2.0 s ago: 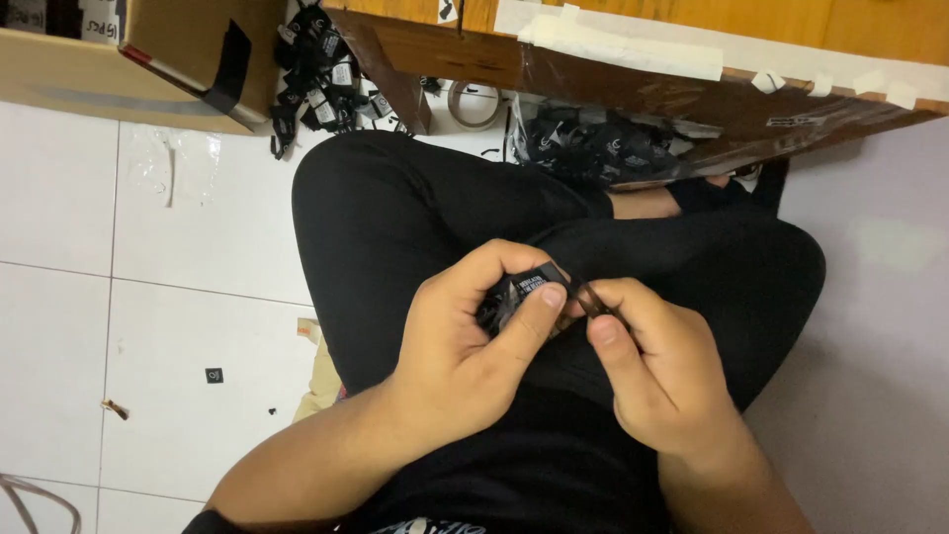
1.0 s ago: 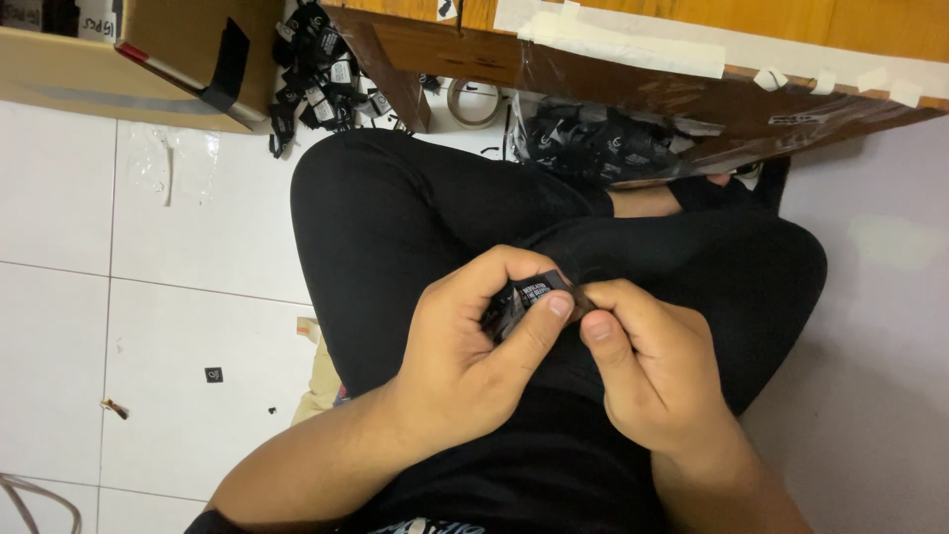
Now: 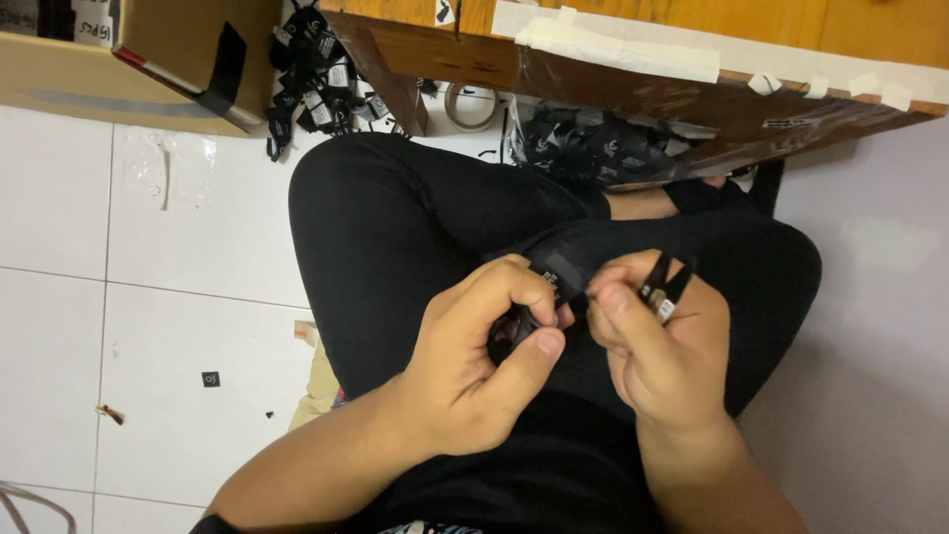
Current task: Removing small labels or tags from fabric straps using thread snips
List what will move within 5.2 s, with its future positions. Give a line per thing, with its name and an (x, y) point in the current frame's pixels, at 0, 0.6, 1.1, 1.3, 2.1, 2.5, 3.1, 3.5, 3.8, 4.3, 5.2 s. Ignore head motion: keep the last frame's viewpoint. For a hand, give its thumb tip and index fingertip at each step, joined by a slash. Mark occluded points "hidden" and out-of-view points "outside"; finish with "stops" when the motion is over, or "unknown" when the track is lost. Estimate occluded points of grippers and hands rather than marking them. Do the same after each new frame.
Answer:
bunch of black fabric straps with labels: (523, 316) (534, 304) (536, 287) (538, 288) (528, 287) (522, 294) (518, 300) (518, 307) stops
thread snips with black blades: (661, 294) (664, 303) (649, 294) (644, 287) (648, 298) (636, 292) (612, 326) (590, 316) stops
left hand: (553, 341)/(554, 324) (544, 328)/(553, 291) (548, 298)/(545, 256) (547, 291)/(546, 267) (544, 296)/(547, 279) (546, 296)/(546, 291) (547, 301)/(547, 296) (553, 307)/(558, 302) (557, 310)/(566, 296) stops
right hand: (611, 293)/(602, 289) (585, 306)/(595, 285) (583, 296)/(590, 276) (583, 293)/(588, 269) (592, 296)/(593, 261) (578, 298)/(577, 281) (633, 311)/(575, 331) (607, 318)/(563, 334) (596, 326)/(562, 335) stops

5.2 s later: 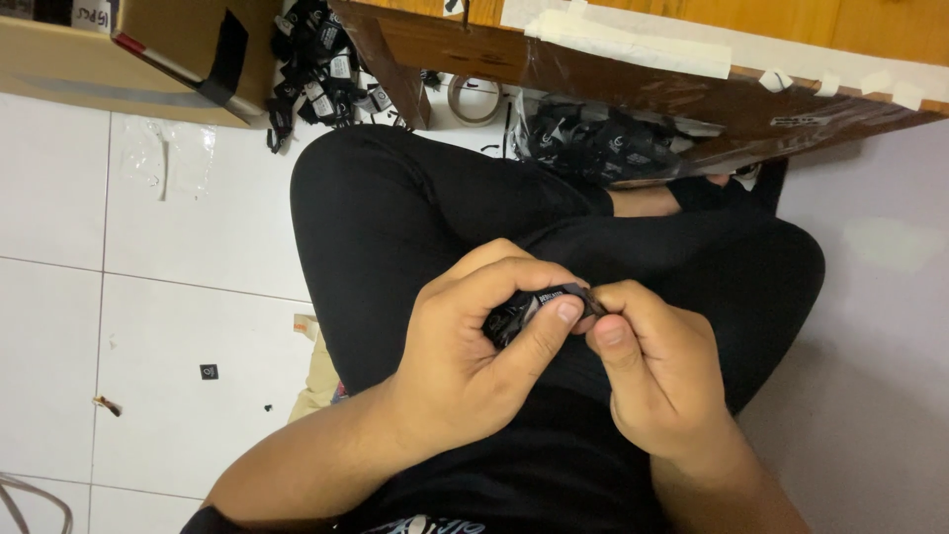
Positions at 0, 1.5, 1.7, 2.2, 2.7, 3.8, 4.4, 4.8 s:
bunch of black fabric straps with labels: (528, 309) (528, 326) (528, 326) (527, 325) (543, 317) (546, 305) (544, 292) (545, 282)
thread snips with black blades: (595, 307) (597, 309) (597, 310) (598, 307) (694, 290) (644, 295) (690, 267) (714, 298)
left hand: (571, 310)/(581, 291) (576, 317)/(583, 301) (576, 319)/(583, 303) (572, 320)/(580, 300) (548, 335)/(574, 320) (558, 318)/(581, 286) (547, 310)/(564, 263) (553, 298)/(560, 258)
right hand: (596, 319)/(573, 325) (592, 326)/(575, 325) (591, 323)/(577, 330) (606, 315)/(586, 321) (641, 298)/(649, 280) (590, 303)/(595, 289) (648, 263)/(638, 259) (652, 292)/(680, 237)

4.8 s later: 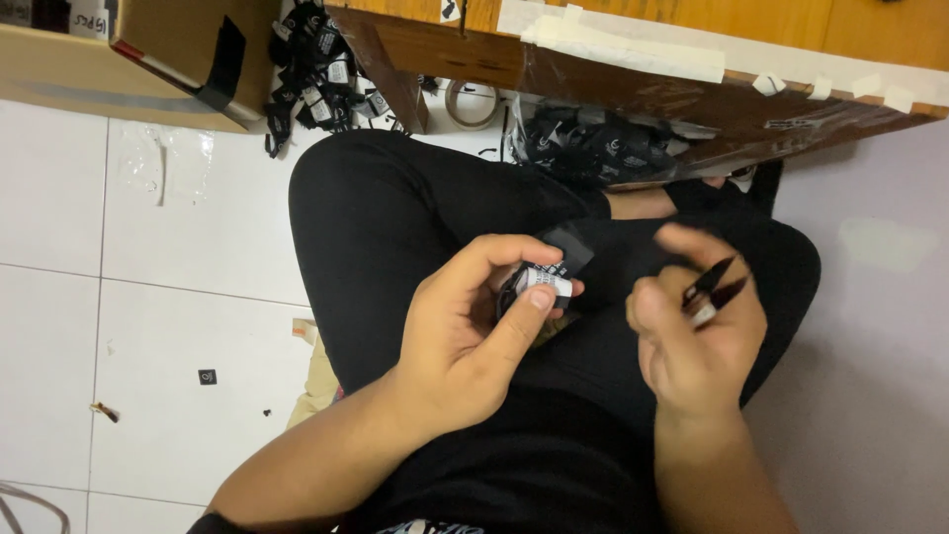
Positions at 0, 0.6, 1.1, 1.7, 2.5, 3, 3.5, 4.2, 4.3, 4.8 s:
bunch of black fabric straps with labels: (540, 283) (533, 288) (536, 290) (531, 290) (520, 299) (529, 300) (527, 298) (538, 289) stops
thread snips with black blades: (706, 298) (659, 329) (655, 328) (642, 333) (684, 301) (655, 310) (649, 302) (655, 304) (649, 306) (643, 302)
left hand: (548, 299)/(554, 260) (551, 300)/(551, 265) (553, 302)/(554, 263) (556, 307)/(548, 268) (550, 305)/(544, 270) (552, 305)/(540, 268) (550, 298)/(540, 279) (550, 293)/(547, 269) (551, 293)/(543, 266) (554, 296)/(554, 276)
right hand: (646, 293)/(672, 238) (598, 321)/(601, 310) (597, 318)/(595, 309) (589, 319)/(588, 314) (624, 298)/(630, 259) (584, 303)/(592, 292) (579, 297)/(592, 290) (580, 305)/(606, 268) (574, 306)/(591, 276) (576, 304)/(602, 245)

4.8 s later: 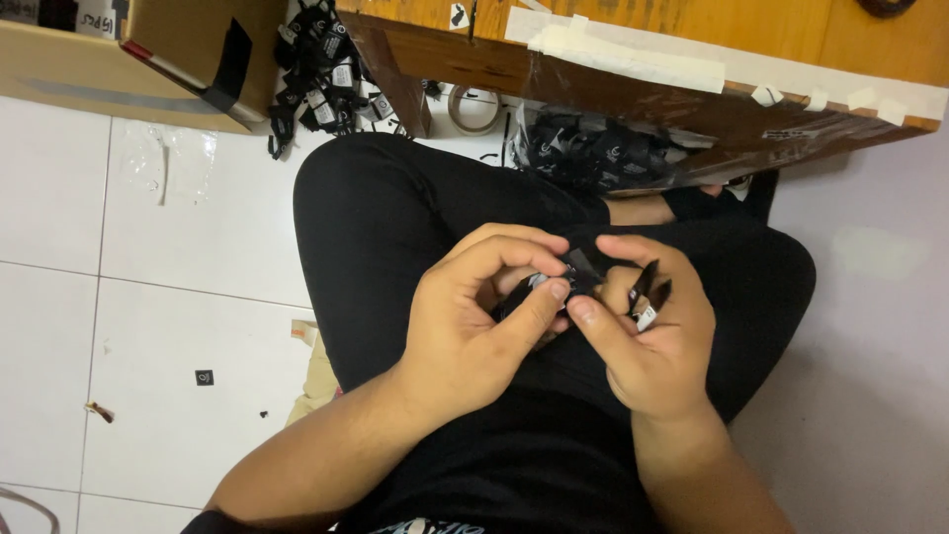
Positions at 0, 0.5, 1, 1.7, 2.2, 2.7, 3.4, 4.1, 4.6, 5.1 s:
bunch of black fabric straps with labels: (543, 288) (543, 290) (520, 290) (522, 301) (522, 303) (521, 303) (520, 300) (518, 302) stops
thread snips with black blades: (645, 300) (630, 293) (615, 309) (591, 345) (584, 335) (583, 331) (581, 327) (579, 321) stops
left hand: (559, 292)/(559, 272) (546, 282)/(545, 262) (544, 292)/(539, 261) (557, 308)/(551, 248) (557, 312)/(547, 249) (556, 309)/(547, 251) (554, 307)/(545, 244) (551, 306)/(541, 244) (550, 299)/(539, 249) (549, 299)/(533, 249)
right hand: (579, 301)/(606, 243) (571, 301)/(579, 280) (641, 294)/(574, 299) (611, 320)/(551, 343) (606, 316)/(553, 348) (603, 315)/(556, 351) (599, 315)/(555, 348) (597, 314)/(559, 346) stops

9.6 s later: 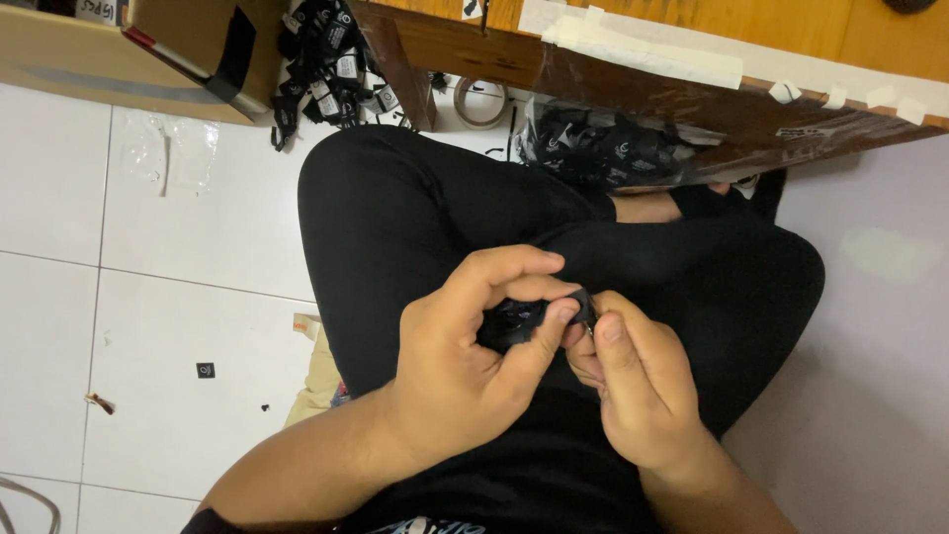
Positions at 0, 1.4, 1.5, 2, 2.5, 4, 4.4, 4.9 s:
thread snips with black blades: (590, 320) (683, 268) (667, 273) (606, 330) (600, 334) (592, 329) stops
right hand: (604, 319)/(567, 351) (729, 236)/(657, 243) (671, 253)/(635, 246) (629, 315)/(571, 335) (622, 320)/(563, 345) (610, 322)/(569, 354) (611, 320)/(568, 350) (613, 320)/(565, 343)

